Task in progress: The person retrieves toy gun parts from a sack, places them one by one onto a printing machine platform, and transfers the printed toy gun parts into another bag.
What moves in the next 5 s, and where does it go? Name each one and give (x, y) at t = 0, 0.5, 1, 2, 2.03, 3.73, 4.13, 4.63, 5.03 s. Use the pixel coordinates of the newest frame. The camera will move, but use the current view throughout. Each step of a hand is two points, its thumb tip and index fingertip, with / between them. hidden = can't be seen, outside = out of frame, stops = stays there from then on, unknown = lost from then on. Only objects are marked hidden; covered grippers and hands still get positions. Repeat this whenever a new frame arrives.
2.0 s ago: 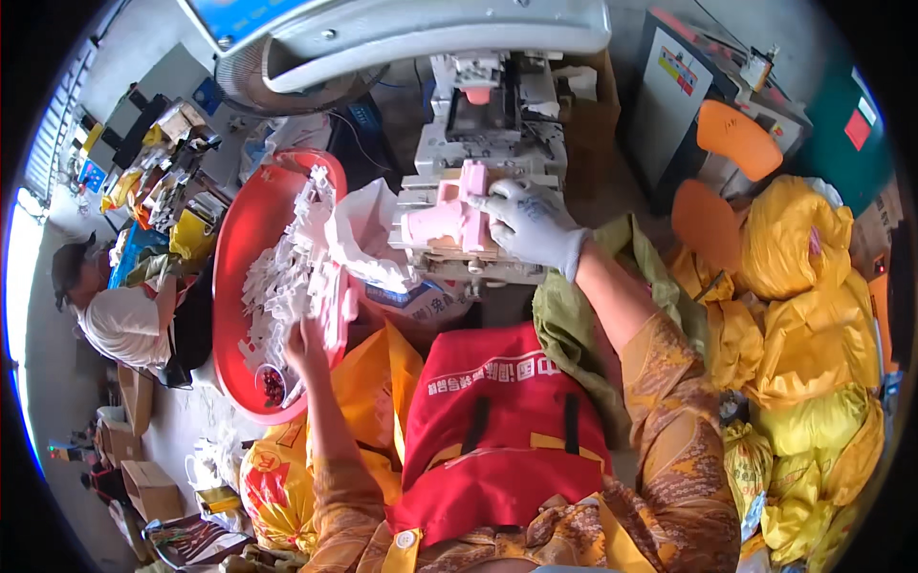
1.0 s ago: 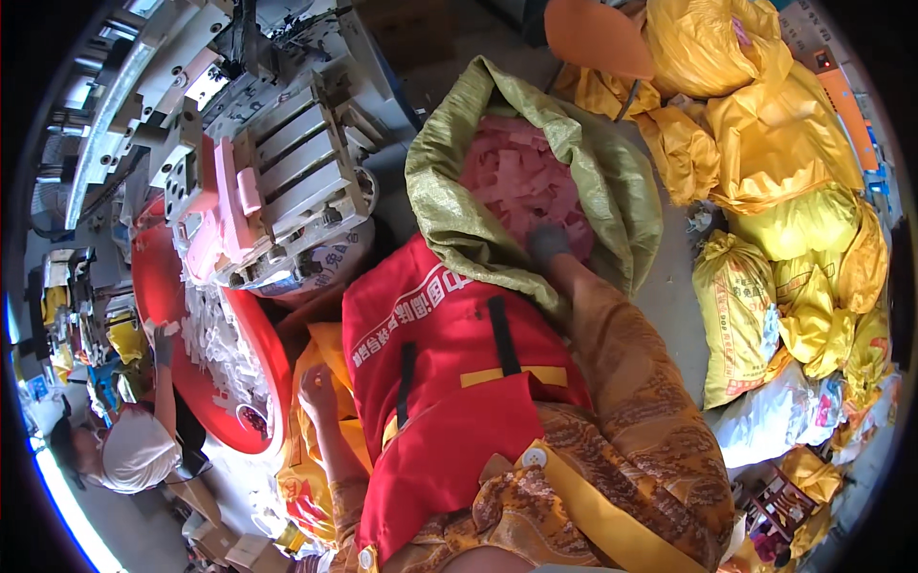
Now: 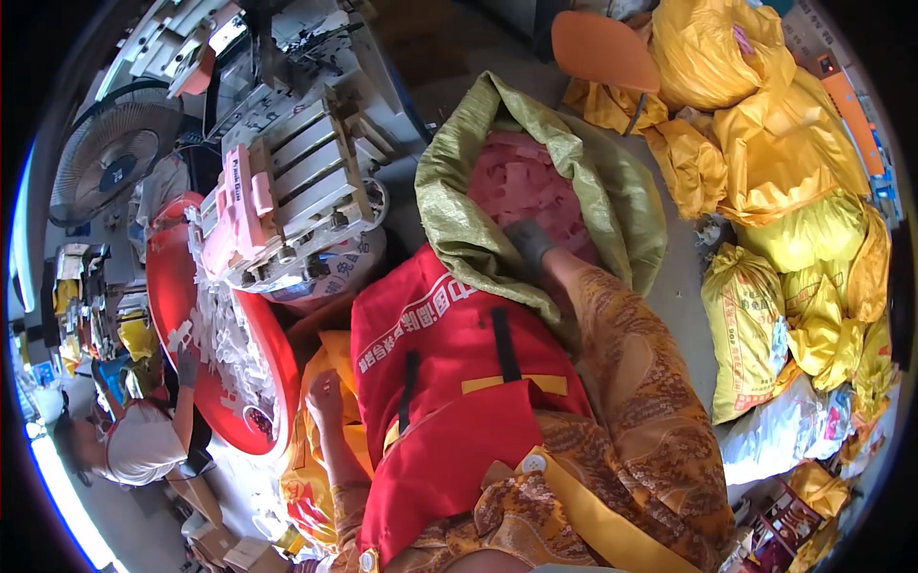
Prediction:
pink toy gun part: hidden hidden (559, 230) (536, 179) (531, 181) (239, 214) stops
left hand: (332, 375)/(332, 371) (337, 367)/(336, 365) (318, 347)/(317, 343) (316, 339)/(314, 334) (314, 337)/(312, 332) (314, 384)/(314, 385) (331, 381)/(329, 380) (330, 369)/(328, 367) (332, 365)/(330, 362)
right hand: (511, 241)/(505, 234) (586, 241)/(591, 228) (583, 243)/(583, 226) (589, 212)/(571, 193) (585, 213)/(567, 193) (542, 201)/(540, 202) (547, 251)/(549, 240) (576, 268)/(579, 259) (574, 273)/(573, 262)

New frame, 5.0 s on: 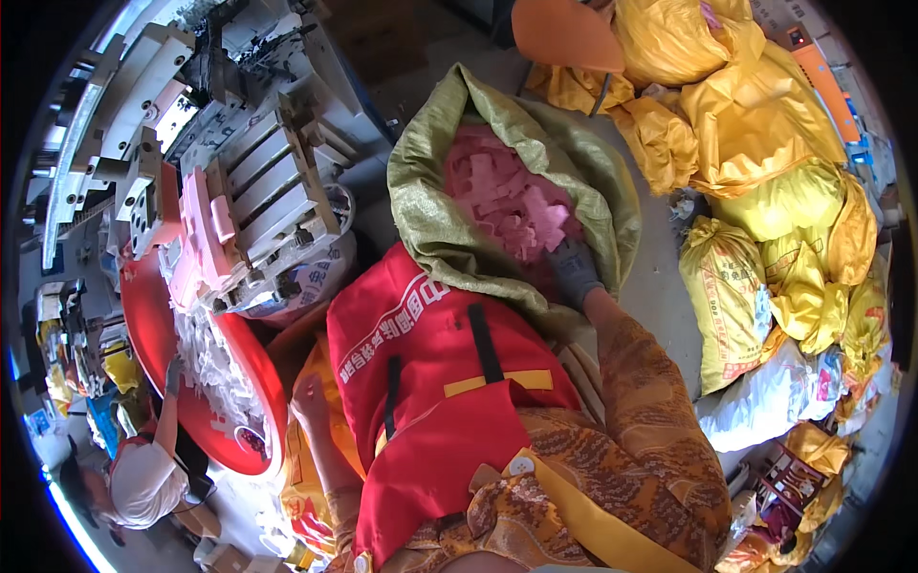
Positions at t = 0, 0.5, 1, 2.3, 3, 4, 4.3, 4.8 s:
pink toy gun part: (202, 238) (202, 238) (202, 238) (250, 376) hidden hidden hidden hidden
pink toy gun part: (542, 223) (542, 227) (439, 283) (213, 234) (204, 240) (204, 240) (204, 240) (196, 224)
pink toy gun part: hidden hidden hidden hidden hidden (418, 282) (399, 303) (268, 137)
left hand: (316, 378)/(313, 375) (322, 380)/(320, 377) (395, 279)/(418, 266) (228, 398)/(243, 397) (302, 404)/(305, 409) (397, 301)/(394, 279) (369, 319)/(372, 294) (156, 254)/(159, 250)
right hand: (549, 261)/(548, 249) (560, 235)/(558, 219) (489, 308)/(482, 295) (242, 217)/(212, 218) (500, 192)/(500, 184) (457, 319)/(436, 290) (445, 320)/(417, 295) (353, 174)/(319, 124)

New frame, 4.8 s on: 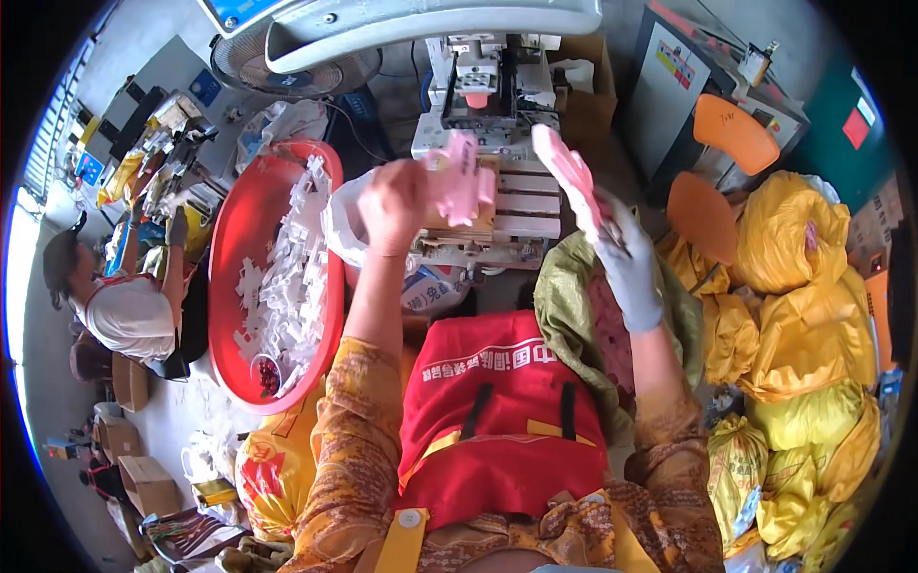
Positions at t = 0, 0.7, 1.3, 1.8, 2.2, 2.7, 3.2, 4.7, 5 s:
pink toy gun part: (456, 180) (357, 388) (376, 410) (392, 377) hidden hidden hidden hidden hidden
pink toy gun part: (571, 180) (450, 198) stops
open yellow-orange bag: (407, 370) (407, 370) (407, 370) (407, 370) (407, 370) (361, 416) (349, 395) (359, 376) (359, 376)
left hand: (411, 169)/(410, 169) (332, 390)/(338, 398) (357, 408)/(355, 415) (410, 385)/(397, 390) (446, 428)/(452, 402) (353, 433)/(343, 429) (300, 418)/(306, 423) (477, 370)/(477, 361) (455, 347)/(451, 337)
right hand: (592, 237)/(590, 196) (499, 202)/(469, 182) (575, 317)/(573, 297) (572, 346)/(570, 326) (383, 391)/(385, 345) (433, 360)/(401, 359) (401, 315)/(397, 287) (621, 382)/(627, 364) (615, 372)/(624, 353)

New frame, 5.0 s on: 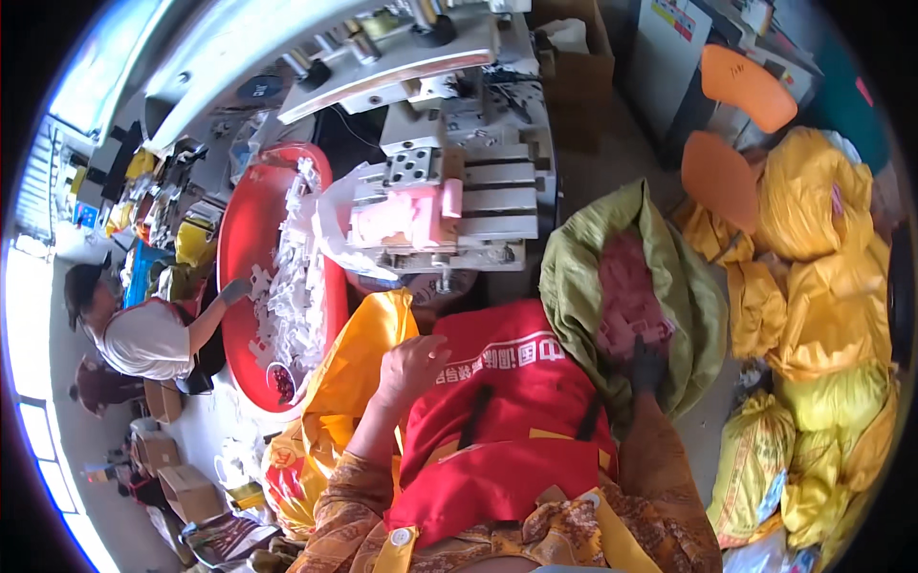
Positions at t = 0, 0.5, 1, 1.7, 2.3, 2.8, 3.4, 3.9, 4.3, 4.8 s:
pink toy gun part: (412, 215) (423, 195) (340, 334) hidden hidden hidden hidden hidden hidden hidden
pink toy gun part: (635, 332) (667, 255) (410, 202) (413, 204) (413, 204) (413, 204) (413, 204) (328, 237) (359, 393) hidden
pink toy gun part: hidden hidden hidden hidden (639, 333) (602, 353) (651, 262) (414, 167) (412, 203) (412, 203)
left hand: (446, 354)/(441, 343) (394, 188)/(392, 192) (305, 337)/(316, 338) (387, 342)/(385, 339) (401, 357)/(401, 357) (409, 355)/(407, 352) (355, 247)/(344, 229) (295, 250)/(303, 253) (329, 390)/(327, 390) (391, 346)/(389, 342)
right hand: (632, 357)/(642, 336) (666, 301)/(668, 283) (453, 210)/(431, 183) (585, 381)/(588, 376) (644, 346)/(651, 343) (600, 378)/(597, 377) (673, 308)/(668, 279) (479, 202)/(460, 169) (509, 203)/(491, 180) (551, 341)/(548, 325)

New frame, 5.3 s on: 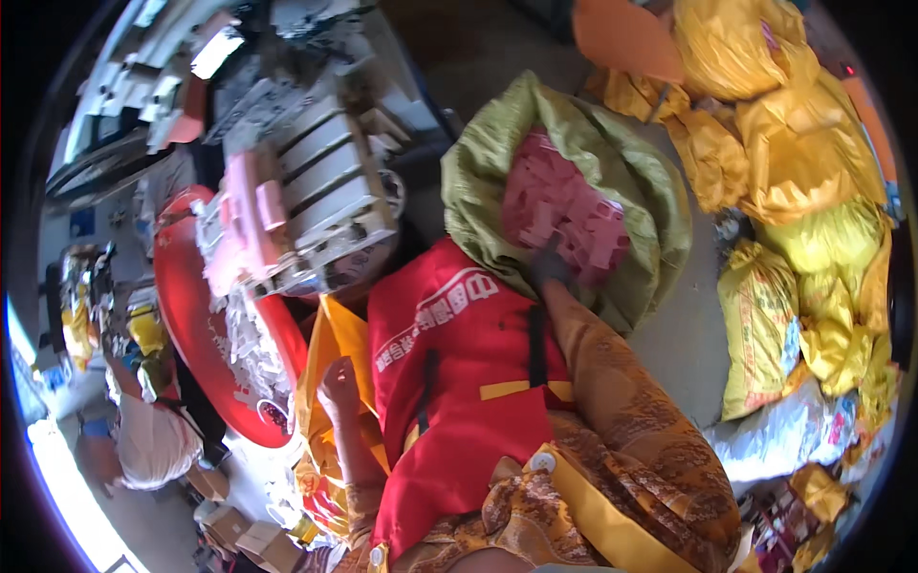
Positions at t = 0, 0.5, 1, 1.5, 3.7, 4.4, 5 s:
pink toy gun part: (247, 225) (247, 225) (247, 225) (229, 215) hidden hidden hidden
pink toy gun part: hidden hidden (582, 188) (485, 100) (248, 226) (248, 226) (193, 282)
pink toy gun part: hidden hidden hidden hidden hidden (590, 245) (218, 190)
left hand: (346, 363)/(345, 360) (354, 351)/(355, 348) (296, 330)/(295, 326) (196, 229)/(207, 242) (337, 375)/(335, 375) (284, 336)/(280, 330) (177, 318)/(192, 319)
right hand: (536, 252)/(559, 236) (538, 258)/(538, 261) (594, 215)/(590, 205) (524, 157)/(507, 125) (541, 246)/(553, 246) (598, 261)/(607, 245) (293, 193)/(261, 158)

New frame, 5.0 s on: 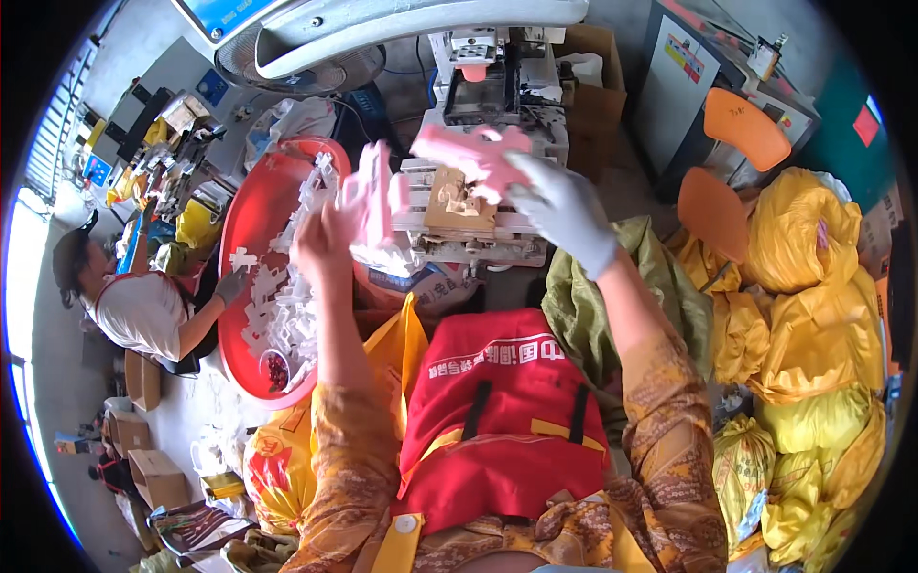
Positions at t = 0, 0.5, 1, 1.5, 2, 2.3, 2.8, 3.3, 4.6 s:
pink toy gun part: (475, 156) (457, 193) (457, 193) (457, 193) (457, 193) (457, 193) (466, 189) (351, 295) hidden
pink toy gun part: hidden hidden hidden hidden (623, 356) (632, 331) (643, 209) (450, 194) (377, 209)
left hand: (332, 210)/(335, 224) (348, 379)/(344, 380) (395, 344)/(392, 342) (389, 358)/(387, 354) (403, 352)/(400, 351) (410, 348)/(407, 348) (425, 195)/(423, 186) (320, 306)/(326, 311) (381, 374)/(376, 376)
right hand: (519, 197)/(511, 162) (588, 220)/(591, 199) (547, 327)/(547, 315) (593, 334)/(591, 334) (649, 365)/(650, 349) (652, 337)/(649, 322) (663, 255)/(649, 226) (489, 203)/(468, 183) (635, 358)/(631, 350)

